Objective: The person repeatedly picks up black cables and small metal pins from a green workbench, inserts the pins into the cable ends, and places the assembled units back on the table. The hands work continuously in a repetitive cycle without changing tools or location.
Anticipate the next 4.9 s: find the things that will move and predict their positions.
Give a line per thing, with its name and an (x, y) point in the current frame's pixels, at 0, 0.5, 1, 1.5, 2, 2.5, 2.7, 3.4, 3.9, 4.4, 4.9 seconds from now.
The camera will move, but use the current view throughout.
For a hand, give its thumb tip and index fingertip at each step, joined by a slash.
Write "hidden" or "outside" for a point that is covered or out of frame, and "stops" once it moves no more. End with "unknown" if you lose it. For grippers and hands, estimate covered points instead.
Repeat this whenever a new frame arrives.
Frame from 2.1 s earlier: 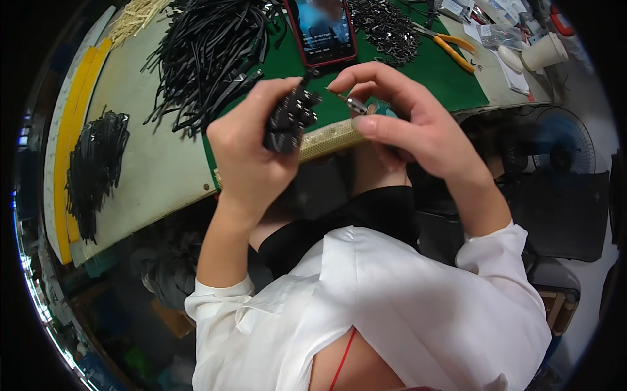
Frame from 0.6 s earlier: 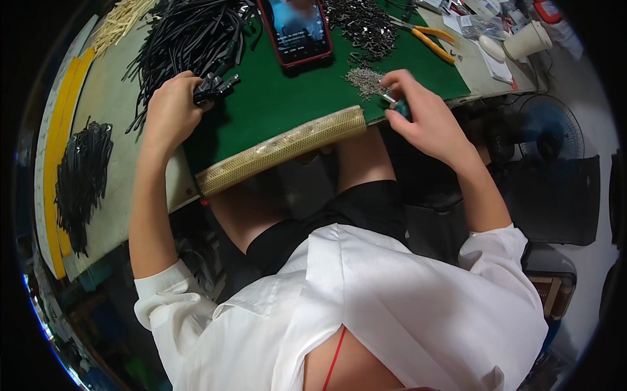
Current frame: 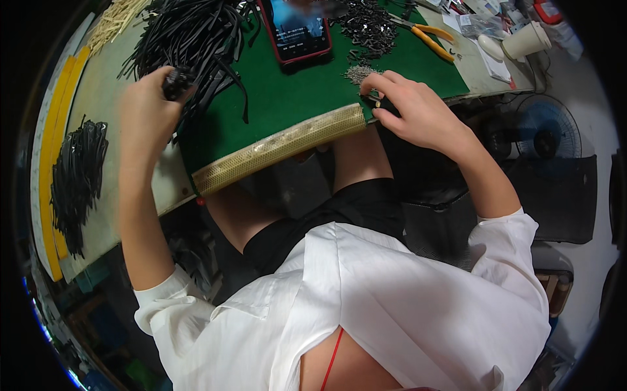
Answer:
teal-handled screwdriver: (382, 106) (379, 105) (370, 99) (367, 101) (341, 122) (333, 142) (327, 127) (374, 113) (387, 107) (382, 106) (368, 101)
bundle of black eyeglass arms: (177, 84) (231, 67) (211, 71) (221, 87) (272, 122) (283, 137) (279, 135) (217, 59) (183, 76) (206, 110) (219, 116)
left hand: (190, 85)/(176, 80) (224, 75)/(215, 65) (219, 85)/(210, 76) (239, 86)/(231, 65) (277, 112)/(279, 76) (297, 131)/(280, 88) (276, 132)/(274, 94) (205, 74)/(201, 71) (212, 81)/(208, 66) (238, 114)/(231, 94) (253, 110)/(239, 96)
right hand: (379, 110)/(369, 92) (377, 111)/(366, 93) (374, 107)/(359, 92) (369, 104)/(352, 89) (325, 127)/(303, 90) (324, 118)/(307, 103) (307, 127)/(312, 83) (358, 119)/(363, 80) (387, 114)/(376, 97) (382, 113)/(371, 96) (365, 107)/(350, 89)

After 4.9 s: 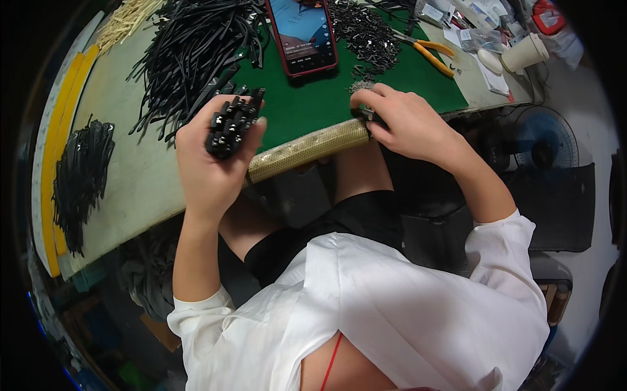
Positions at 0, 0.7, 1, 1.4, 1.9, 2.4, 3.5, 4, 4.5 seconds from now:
teal-handled screwdriver: (372, 116) (331, 140) (324, 156) (317, 147) (383, 133) (397, 120) (377, 117) (337, 125) (332, 144)
bundle of black eyeglass arms: (232, 124) (263, 149) (274, 158) (228, 120) (219, 94) (207, 97) (235, 116) (261, 135) (274, 153)
left hand: (265, 120)/(252, 106) (281, 133)/(269, 108) (272, 143)/(271, 108) (234, 120)/(226, 100) (220, 104)/(207, 95) (203, 103)/(198, 82) (278, 119)/(266, 93) (285, 123)/(275, 94) (271, 133)/(278, 97)
right hand: (369, 122)/(355, 104) (314, 150)/(295, 117) (317, 136)/(306, 115) (300, 158)/(304, 110) (363, 138)/(367, 105) (393, 127)/(386, 109) (379, 123)/(366, 107) (320, 137)/(301, 103) (322, 121)/(305, 108)

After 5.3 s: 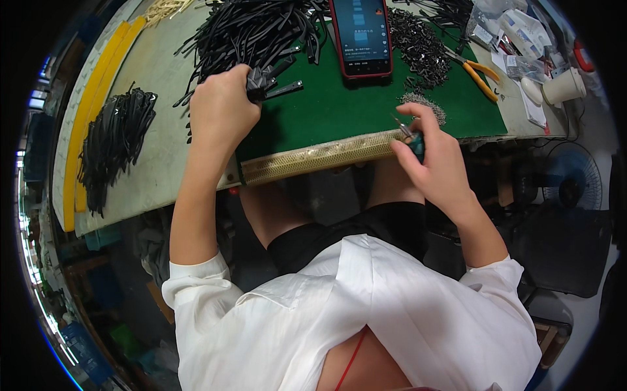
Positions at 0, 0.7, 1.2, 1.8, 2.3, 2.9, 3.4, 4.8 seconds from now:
teal-handled screwdriver: (414, 142) (446, 131) (423, 138) (426, 134) (427, 137) (419, 132) (397, 132) (399, 159)
bundle of black eyeglass arms: (260, 83) (247, 84) (242, 82) (269, 86) (253, 79) (265, 90) (293, 106) (134, 103)
left hand: (249, 92)/(246, 77) (250, 93)/(245, 81) (243, 89)/(241, 75) (269, 97)/(262, 92) (288, 89)/(282, 77) (310, 98)/(306, 76) (342, 109)/(336, 100) (138, 100)/(120, 106)
right hand: (396, 144)/(404, 110) (435, 133)/(440, 109) (420, 141)/(416, 125) (423, 137)/(421, 121) (424, 139)/(418, 124) (420, 137)/(411, 121) (380, 138)/(367, 103) (383, 161)/(383, 127)

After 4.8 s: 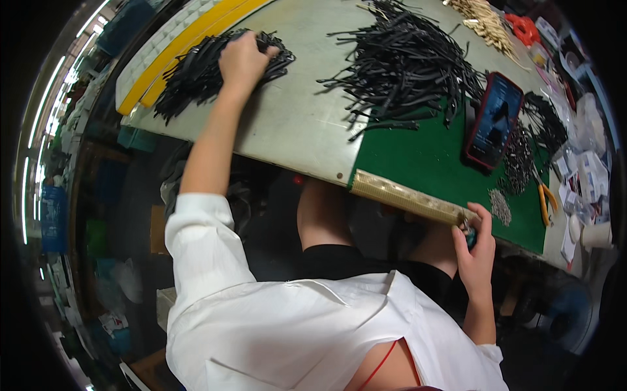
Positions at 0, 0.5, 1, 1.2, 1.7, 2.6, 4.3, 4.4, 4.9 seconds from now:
teal-handled screwdriver: (469, 235) (473, 236) (480, 236) (504, 238) (499, 236) (492, 222) (500, 237) (500, 238) (492, 222)
bundle of black eyeglass arms: hidden hidden hidden (408, 122) (436, 165) (449, 167) (424, 116) (424, 117) (429, 87)
left hand: (276, 49)/(254, 42) (220, 30)/(196, 41) (391, 136)/(394, 123) (401, 122)/(398, 114) (442, 172)/(447, 164) (451, 180)/(454, 164) (423, 116)/(415, 108) (423, 116)/(416, 109) (442, 96)/(444, 84)
right hand: (456, 230)/(471, 204) (461, 234)/(470, 217) (466, 233)/(478, 211) (492, 234)/(505, 215) (494, 237)/(496, 222) (489, 224)/(490, 208) (490, 236)/(507, 206) (491, 239)/(507, 207) (491, 225)/(499, 207)

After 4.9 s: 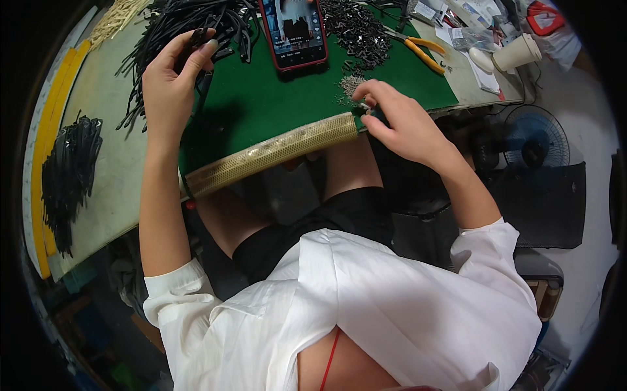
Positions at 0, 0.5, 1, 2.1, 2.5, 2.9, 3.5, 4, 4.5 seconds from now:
teal-handled screwdriver: (366, 113) (363, 113) (361, 113) (317, 130) (305, 119) (383, 117) (374, 116) (371, 113) (351, 110)
bundle of black eyeglass arms: (193, 49) (189, 50) (201, 64) (271, 131) (275, 129) (204, 83) (175, 51) (199, 72) (221, 103)
left hand: (209, 44)/(210, 31) (203, 42)/(206, 32) (214, 64)/(219, 47) (258, 132)/(267, 92) (253, 124)/(261, 92) (210, 87)/(194, 91) (195, 43)/(200, 30) (210, 75)/(216, 48) (237, 103)/(238, 78)
right hand: (368, 116)/(364, 93) (359, 117)/(353, 101) (357, 117)/(350, 100) (303, 108)/(288, 99) (291, 125)/(300, 85) (365, 120)/(373, 88) (371, 120)/(363, 104) (367, 118)/(359, 102) (353, 117)/(339, 101)

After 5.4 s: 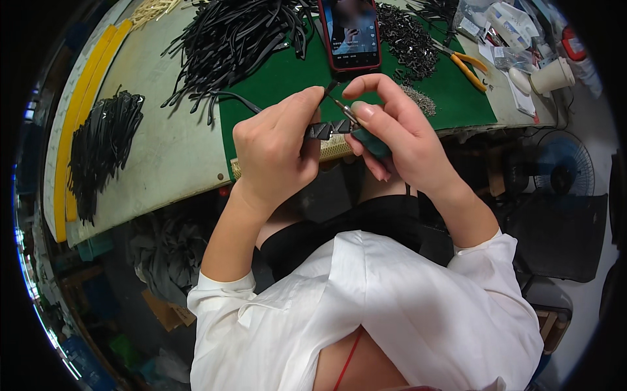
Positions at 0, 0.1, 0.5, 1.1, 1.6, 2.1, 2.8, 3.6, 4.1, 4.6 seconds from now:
teal-handled screwdriver: (363, 133) (353, 125) (385, 134) (411, 118) (407, 114) (399, 108) (371, 133) (387, 128) (421, 121) (410, 117)
bundle of black eyeglass arms: (324, 129) (320, 128) (223, 80) (261, 96) (274, 81) (283, 96) (327, 125) (275, 44) (282, 70) (282, 78)
single black eyeglass arm: (241, 100) (241, 100) (241, 100) (281, 106) (295, 73) (308, 83) (335, 92) hidden hidden hidden
left hand: (303, 122)/(321, 91) (303, 125)/(318, 93) (230, 92)/(224, 73) (259, 110)/(257, 93) (282, 91)/(286, 73) (301, 104)/(299, 79) (312, 124)/(327, 92) (259, 53)/(260, 53) (268, 75)/(266, 64) (290, 88)/(295, 58)
right hand: (356, 113)/(347, 103) (347, 119)/(349, 96) (364, 140)/(372, 101) (406, 122)/(403, 103) (402, 115)/(397, 101) (400, 110)/(391, 95) (362, 111)/(348, 102) (367, 134)/(376, 100) (414, 126)/(413, 106) (407, 122)/(401, 106)

